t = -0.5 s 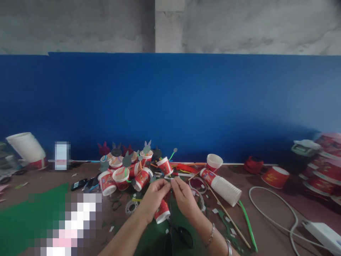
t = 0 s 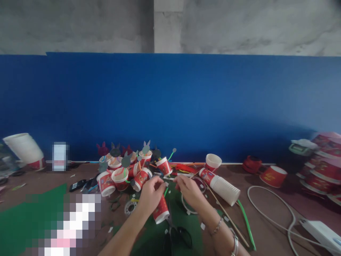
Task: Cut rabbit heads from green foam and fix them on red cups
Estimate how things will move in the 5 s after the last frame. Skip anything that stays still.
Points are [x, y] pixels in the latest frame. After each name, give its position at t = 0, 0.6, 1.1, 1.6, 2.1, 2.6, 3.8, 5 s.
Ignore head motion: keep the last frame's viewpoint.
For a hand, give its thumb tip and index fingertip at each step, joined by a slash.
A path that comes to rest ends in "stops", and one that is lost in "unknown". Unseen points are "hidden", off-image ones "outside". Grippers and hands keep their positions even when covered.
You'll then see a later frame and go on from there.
small white glue bottle: hidden hidden hidden hidden hidden [183, 186] [175, 183] hidden
left hand: [166, 183]/[165, 188] [166, 184]/[166, 188] [167, 186]/[171, 189] [165, 188]/[170, 192] [161, 183]/[165, 187] [158, 184]/[161, 186] [159, 185]/[161, 186] [128, 203]/[121, 195]
right hand: [178, 178]/[175, 185] [170, 187]/[168, 191] [171, 186]/[169, 191] [172, 189]/[170, 195] [177, 193]/[177, 199] [186, 190]/[186, 187] [176, 185]/[177, 186] [169, 184]/[169, 183]

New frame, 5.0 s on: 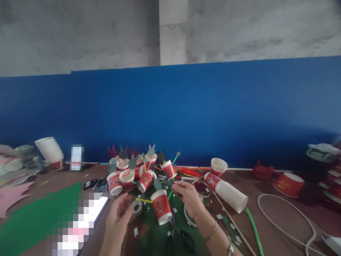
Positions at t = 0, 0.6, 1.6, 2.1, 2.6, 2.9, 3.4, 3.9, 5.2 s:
red paper cup with green foam rabbit head and straw arms: [161, 207] [162, 205] [163, 213] [164, 214] [164, 214] [164, 214] [162, 217] [162, 214] [171, 195]
small green foam circle: [170, 183] [163, 189] [151, 191] [150, 192] [151, 193] [151, 192] [148, 192] [148, 193] [158, 175]
left hand: [133, 202]/[127, 195] [146, 193]/[146, 192] [154, 196]/[155, 196] [154, 196]/[154, 197] [155, 197]/[155, 196] [154, 197]/[154, 196] [151, 193]/[151, 201] [151, 194]/[153, 201] [159, 180]/[161, 185]
right hand: [171, 185]/[172, 185] [164, 189]/[165, 191] [154, 189]/[149, 188] [154, 190]/[147, 189] [155, 190]/[148, 189] [155, 190]/[148, 189] [157, 191]/[151, 185] [158, 223]/[168, 218] [168, 201]/[178, 189]

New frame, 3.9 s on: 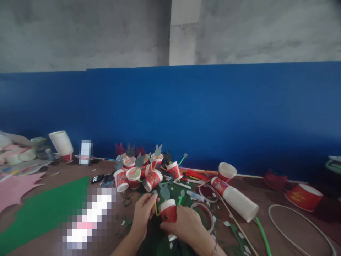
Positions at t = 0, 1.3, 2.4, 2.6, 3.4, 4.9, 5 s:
red paper cup with green foam rabbit head and straw arms: [169, 215] [178, 198] [180, 198] [179, 198] [180, 212] stops
small green foam circle: [155, 193] [165, 176] [168, 175] [165, 174] [163, 181] [173, 180] [173, 180]
left hand: [158, 194]/[159, 201] [166, 180]/[168, 186] [172, 192]/[174, 185] [171, 191]/[173, 186] [172, 197]/[172, 196] [174, 194]/[178, 196] [172, 192]/[176, 193]
right hand: [163, 224]/[174, 220] [174, 202]/[184, 191] [175, 203]/[185, 188] [176, 202]/[184, 188] [188, 194]/[188, 199] [190, 202]/[191, 202] [190, 203]/[191, 203]

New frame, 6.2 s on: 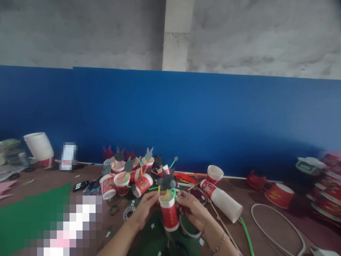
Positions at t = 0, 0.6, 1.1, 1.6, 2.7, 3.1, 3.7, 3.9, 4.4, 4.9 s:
red paper cup with green foam rabbit head and straw arms: [169, 211] [166, 205] [164, 205] [168, 200] [157, 180] [160, 182] stops
red paper cup with white inside: [215, 174] [215, 174] [215, 174] [215, 174] [215, 174] [215, 174] [212, 173] [212, 174] [214, 169] [162, 196]
small green foam circle: [160, 181] [151, 181] [147, 190] [149, 184] hidden hidden hidden hidden hidden hidden
left hand: [160, 194]/[165, 194] [157, 189]/[161, 186] [158, 188]/[158, 189] [161, 193]/[160, 181] [159, 205]/[164, 204] [158, 206]/[164, 205] [158, 207]/[164, 208] [158, 206]/[164, 208] [158, 206]/[164, 209] [166, 204]/[157, 186]
right hand: [175, 199]/[179, 197] [167, 211]/[173, 185] [164, 214]/[169, 188] [164, 206]/[169, 199] [159, 186]/[164, 180] [163, 192]/[168, 182] [217, 173]/[214, 175] [216, 178]/[214, 178] [219, 166]/[218, 167] [172, 205]/[166, 195]

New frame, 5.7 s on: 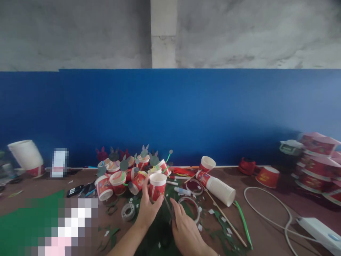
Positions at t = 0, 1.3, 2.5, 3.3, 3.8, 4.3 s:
red paper cup with white inside: [157, 186] [159, 195] stops
black-handled scissors: [172, 213] [177, 217] [181, 214] [177, 211] [181, 215] [181, 215]
left hand: [160, 193]/[148, 176] [158, 194]/[161, 195] [159, 196]/[162, 199] stops
right hand: [178, 223]/[171, 199] [175, 214]/[166, 199] [174, 202]/[164, 208] [176, 217]/[168, 205] [174, 204]/[165, 207] [174, 204]/[164, 209]

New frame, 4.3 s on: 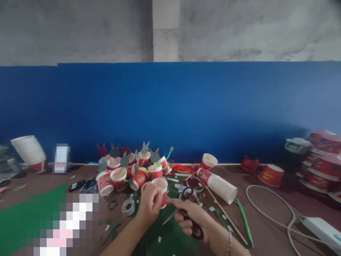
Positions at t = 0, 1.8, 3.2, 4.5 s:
red paper cup with white inside: [160, 193] [162, 193] [168, 192] [166, 196]
black-handled scissors: [181, 211] [176, 213] [177, 201] [185, 213]
left hand: [160, 193]/[163, 196] [162, 195]/[165, 199] [171, 201]/[163, 177] [167, 207]/[165, 198]
right hand: [174, 201]/[164, 205] [178, 215]/[168, 199] [170, 208]/[172, 190] [189, 217]/[178, 209]

